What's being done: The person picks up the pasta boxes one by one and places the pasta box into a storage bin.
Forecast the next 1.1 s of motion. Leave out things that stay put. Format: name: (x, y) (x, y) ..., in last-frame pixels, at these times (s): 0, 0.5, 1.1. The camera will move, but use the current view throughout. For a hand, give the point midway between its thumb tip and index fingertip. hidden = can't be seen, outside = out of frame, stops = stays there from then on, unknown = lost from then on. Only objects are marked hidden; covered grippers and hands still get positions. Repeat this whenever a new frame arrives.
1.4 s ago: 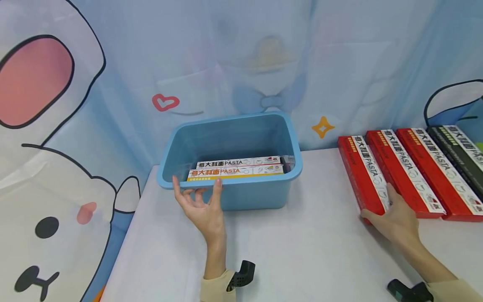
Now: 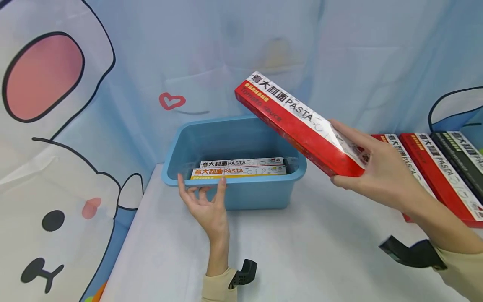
red pasta box: (300, 126) (256, 131) (243, 149)
right hand: (342, 150) (298, 141) (272, 147)

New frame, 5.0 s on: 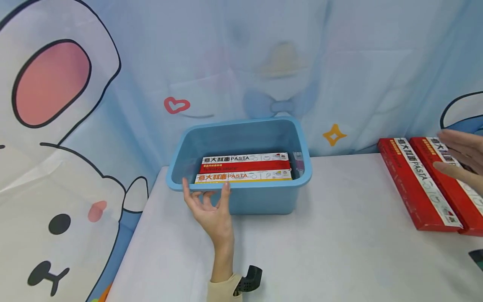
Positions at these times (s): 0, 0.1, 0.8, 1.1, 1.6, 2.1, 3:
red pasta box: (417, 183) (417, 183) (417, 183) (417, 183) (414, 181) (419, 188) (356, 137)

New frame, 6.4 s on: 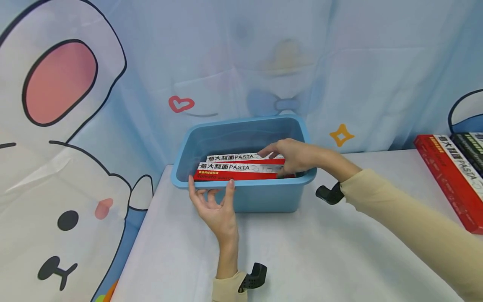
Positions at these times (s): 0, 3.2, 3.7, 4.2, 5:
red pasta box: (456, 180) hidden hidden hidden (330, 139)

